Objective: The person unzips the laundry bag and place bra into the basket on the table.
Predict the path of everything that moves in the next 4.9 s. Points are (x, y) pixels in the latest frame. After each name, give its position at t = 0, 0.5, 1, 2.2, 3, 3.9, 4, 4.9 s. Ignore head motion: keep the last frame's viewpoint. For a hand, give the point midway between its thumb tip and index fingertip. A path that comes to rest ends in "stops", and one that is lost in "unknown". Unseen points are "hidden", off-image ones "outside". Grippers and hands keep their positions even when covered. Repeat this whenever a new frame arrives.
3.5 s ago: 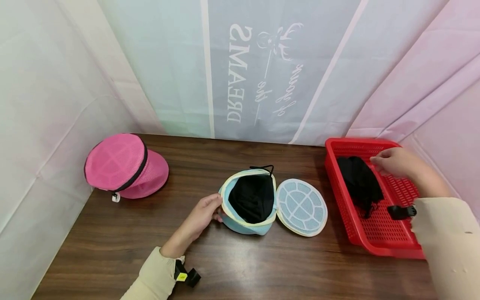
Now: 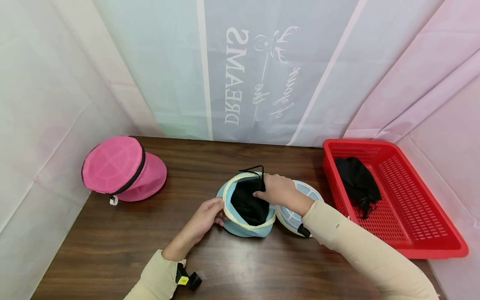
black bra: (250, 201) (250, 202) (251, 203) (251, 204) (253, 200) (262, 193) (265, 191) (310, 159)
right hand: (263, 192) (260, 196) (262, 199) (261, 199) (267, 193) (286, 184) (289, 183) (336, 159)

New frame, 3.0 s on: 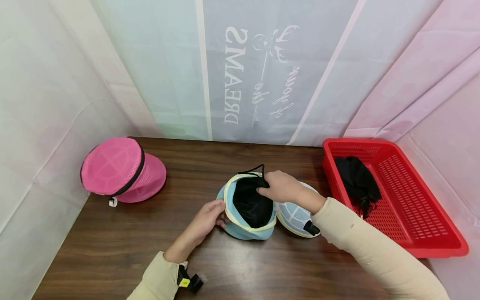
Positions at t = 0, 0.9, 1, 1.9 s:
black bra: (253, 201) (262, 193) (265, 192) (310, 159)
right hand: (267, 193) (287, 184) (289, 183) (336, 159)

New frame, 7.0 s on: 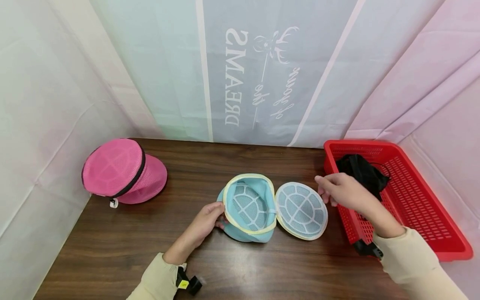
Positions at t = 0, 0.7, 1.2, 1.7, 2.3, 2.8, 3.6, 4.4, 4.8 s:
light blue mesh laundry bag: (251, 208) (249, 209) (249, 208) (247, 198) (247, 181) (246, 170) (246, 166) stops
left hand: (230, 214) (228, 216) (228, 215) (227, 206) (227, 186) (228, 175) (231, 170) (219, 173) (191, 168)
right hand: (323, 189) (279, 235) (274, 233) (274, 221) (272, 200) (272, 184) (272, 177) stops

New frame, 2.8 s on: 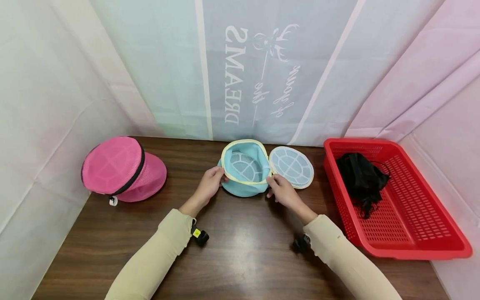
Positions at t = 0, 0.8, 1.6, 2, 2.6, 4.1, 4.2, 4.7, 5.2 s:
left hand: (228, 173) (231, 168) (218, 171) (190, 166) (96, 176) (90, 184) (90, 183) (85, 176) (85, 178)

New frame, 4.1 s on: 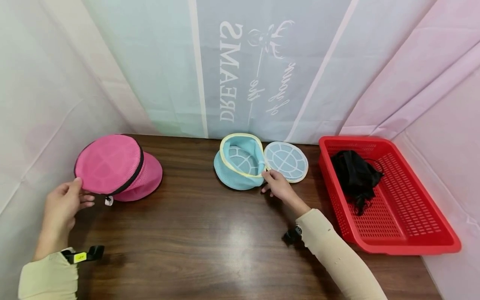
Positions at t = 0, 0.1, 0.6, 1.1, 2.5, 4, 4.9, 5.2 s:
pink mesh laundry bag: (117, 167) (117, 168) (117, 167) (117, 168) (168, 187) (229, 207) stops
left hand: (82, 183) (82, 182) (77, 175) (77, 177) (133, 185) (202, 202) (210, 220) (211, 228)
right hand: (266, 176) (266, 176) (266, 176) (266, 177) (266, 176) (267, 177) (276, 190) (272, 203)

